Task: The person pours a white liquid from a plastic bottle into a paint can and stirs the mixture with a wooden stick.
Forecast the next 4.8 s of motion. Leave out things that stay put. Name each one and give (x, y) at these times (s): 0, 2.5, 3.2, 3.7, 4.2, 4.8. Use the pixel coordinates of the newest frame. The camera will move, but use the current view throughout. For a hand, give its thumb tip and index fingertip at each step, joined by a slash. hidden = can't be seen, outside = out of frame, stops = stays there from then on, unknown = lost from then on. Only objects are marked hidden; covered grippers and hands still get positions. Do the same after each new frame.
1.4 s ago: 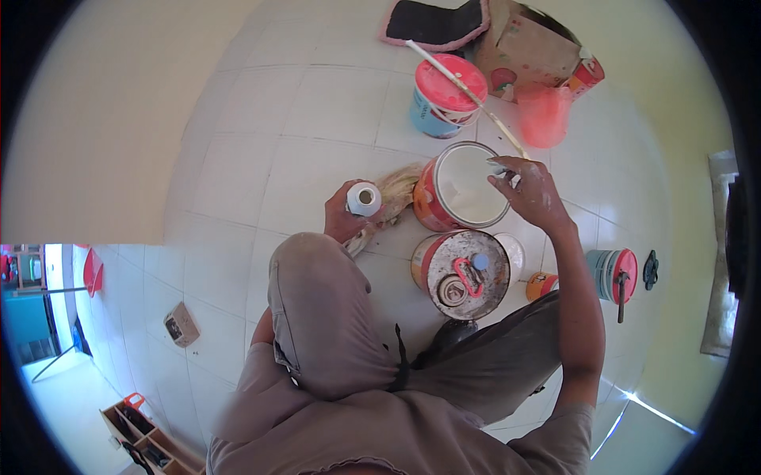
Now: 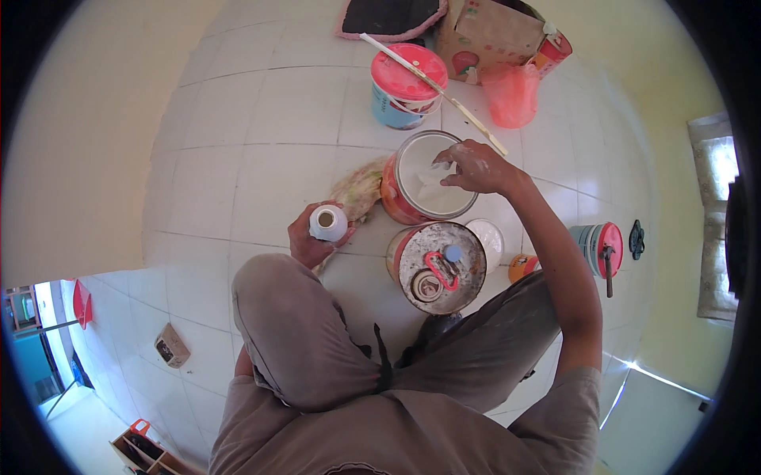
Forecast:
white plastic bottle: (328, 223) hidden (327, 228) (327, 227) (333, 220) (340, 179)
paint-covered plastic scoop: (433, 177) hidden (409, 179) (407, 175) (416, 168) (433, 174)
right hand: (444, 183)/(439, 162) (418, 173)/(420, 172) (410, 179)/(411, 177) (404, 179)/(404, 171) (416, 168)/(418, 159) (444, 170)/(445, 162)

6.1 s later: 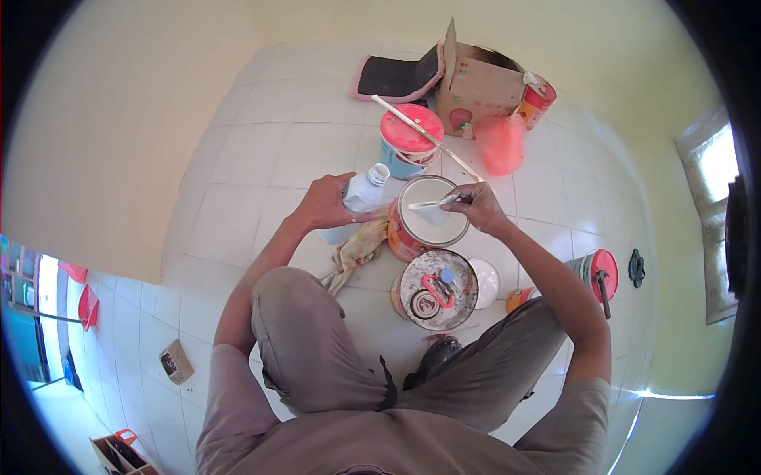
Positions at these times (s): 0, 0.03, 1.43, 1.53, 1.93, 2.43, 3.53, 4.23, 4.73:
white plastic bottle: (358, 199) (357, 199) (389, 207) (393, 208) (395, 209) stops
paint-covered plastic scoop: (433, 211) (431, 213) (464, 181) (464, 182) (460, 183) (462, 176) (457, 172) (454, 173) (448, 175)
left hand: (371, 217)/(359, 185) (369, 216)/(357, 185) (396, 226)/(386, 194) (399, 228)/(390, 194) (403, 227)/(394, 194) (408, 227)/(401, 194) stops
right hand: (442, 205)/(444, 201) (439, 207)/(440, 203) (478, 169)/(477, 164) (478, 170)/(478, 167) (476, 168)/(472, 162) (482, 160)/(469, 156) (484, 159)/(460, 156) (479, 161)/(466, 156) (471, 166)/(462, 160)

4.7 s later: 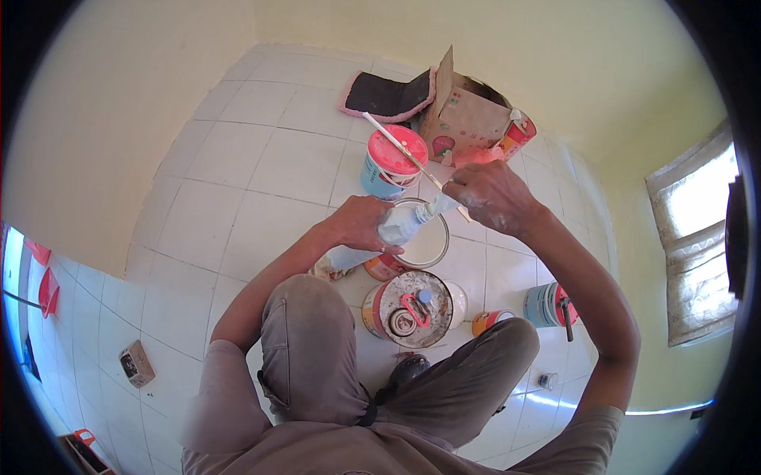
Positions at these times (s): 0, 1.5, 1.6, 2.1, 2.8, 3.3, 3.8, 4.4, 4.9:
right hand: (465, 195)/(457, 189) (443, 203)/(448, 197) (444, 203)/(448, 198) (441, 203)/(447, 201) (452, 200)/(448, 194) (460, 194)/(455, 185) (463, 187)/(461, 180) (452, 187)/(460, 186) (455, 182)/(461, 177)

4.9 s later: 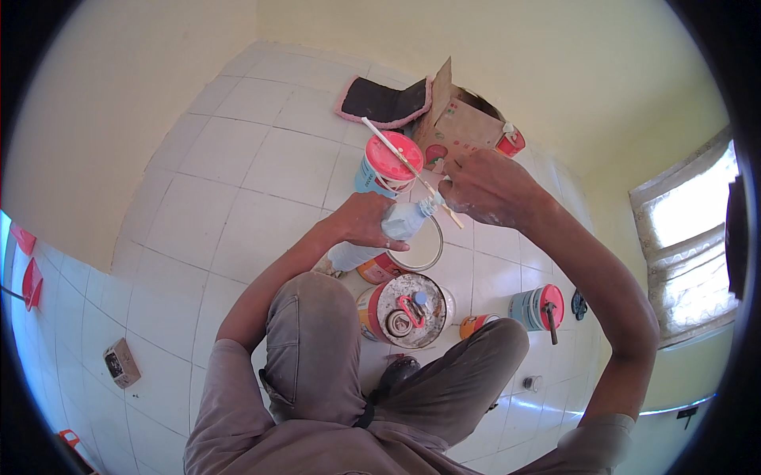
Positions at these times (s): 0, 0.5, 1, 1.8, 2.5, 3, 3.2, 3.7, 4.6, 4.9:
white plastic bottle: (391, 226) (391, 225) (392, 226) (388, 227) (365, 232) (346, 242) (346, 243) (347, 235) (337, 235) (336, 235)
paint-covered plastic scoop: (439, 196) (439, 193) (440, 191) (433, 200) (422, 222) (412, 236) (408, 241) (401, 251) hidden hidden
left hand: (400, 249)/(383, 219) (401, 248)/(383, 219) (402, 248)/(384, 219) (398, 249)/(386, 219) (377, 256)/(368, 222) (354, 265)/(361, 223) (355, 260)/(362, 220) (363, 249)/(361, 211) (354, 252)/(351, 212) (351, 254)/(352, 210)
right hand: (459, 188)/(464, 184) (457, 187)/(467, 189) (461, 183)/(469, 184) (449, 193)/(456, 193) (434, 213)/(427, 210) (398, 232)/(402, 233) (396, 234)/(399, 235) (400, 237)/(403, 235) (391, 243)/(393, 245) (391, 248)/(392, 247)

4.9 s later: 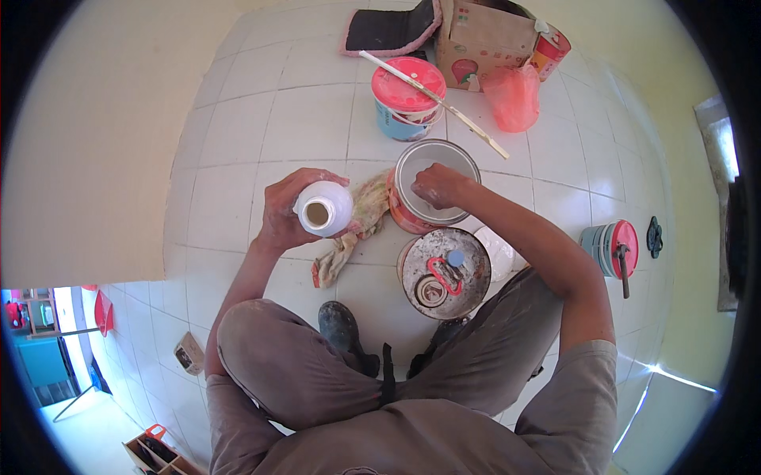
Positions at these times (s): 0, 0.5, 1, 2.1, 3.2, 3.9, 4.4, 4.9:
white plastic bottle: (323, 209) (325, 206) (327, 206) (325, 205) (328, 204) (337, 204) (340, 198) (351, 193)
paint-covered plastic scoop: hidden hidden (413, 186) hidden (415, 189) (423, 177) (437, 179) (431, 184)
left hand: (352, 224)/(333, 176) (352, 222)/(334, 174) (353, 220)/(335, 173) (352, 221)/(334, 175) (356, 221)/(338, 178) (361, 222)/(347, 177) (364, 214)/(346, 176) (373, 209)/(354, 173)
right hand: (426, 192)/(426, 190) (423, 196)/(419, 192) (416, 192)/(415, 181) (415, 188)/(420, 188) (416, 194)/(414, 184) (428, 178)/(430, 170) (451, 177)/(453, 169) (444, 182)/(446, 176)

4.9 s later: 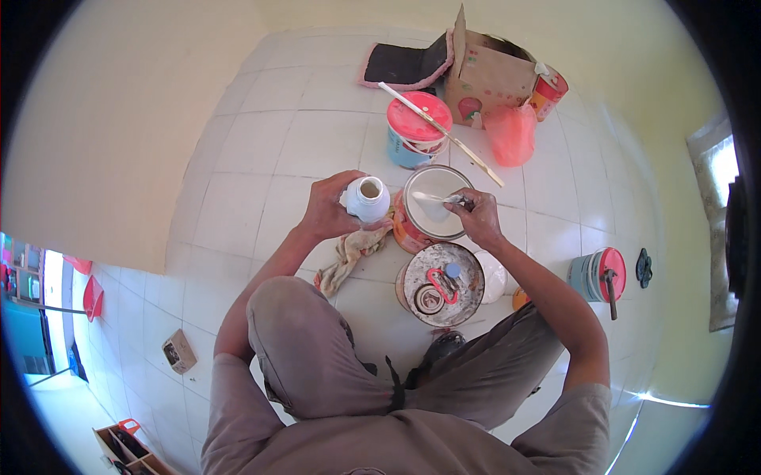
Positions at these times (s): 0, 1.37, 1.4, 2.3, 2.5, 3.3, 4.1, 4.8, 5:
white plastic bottle: (366, 202) (374, 190) (378, 190) (405, 200) (408, 199) (410, 197) (418, 199) stops
paint-covered plastic scoop: (434, 205) (450, 154) (455, 154) (479, 166) (476, 162) (483, 173) (494, 160) stops
left hand: (383, 218)/(371, 184) (393, 209)/(379, 174) (395, 209)/(381, 174) (418, 218)/(413, 174) (421, 220)/(416, 173) (425, 219)/(416, 174) (428, 221)/(424, 172) stops
right hand: (446, 204)/(448, 199) (468, 153)/(471, 152) (475, 148)/(478, 148) (499, 153)/(502, 150) (495, 151)/(498, 148) (503, 161)/(506, 158) (513, 143)/(514, 137) (514, 136)/(508, 129) (516, 133)/(508, 126)

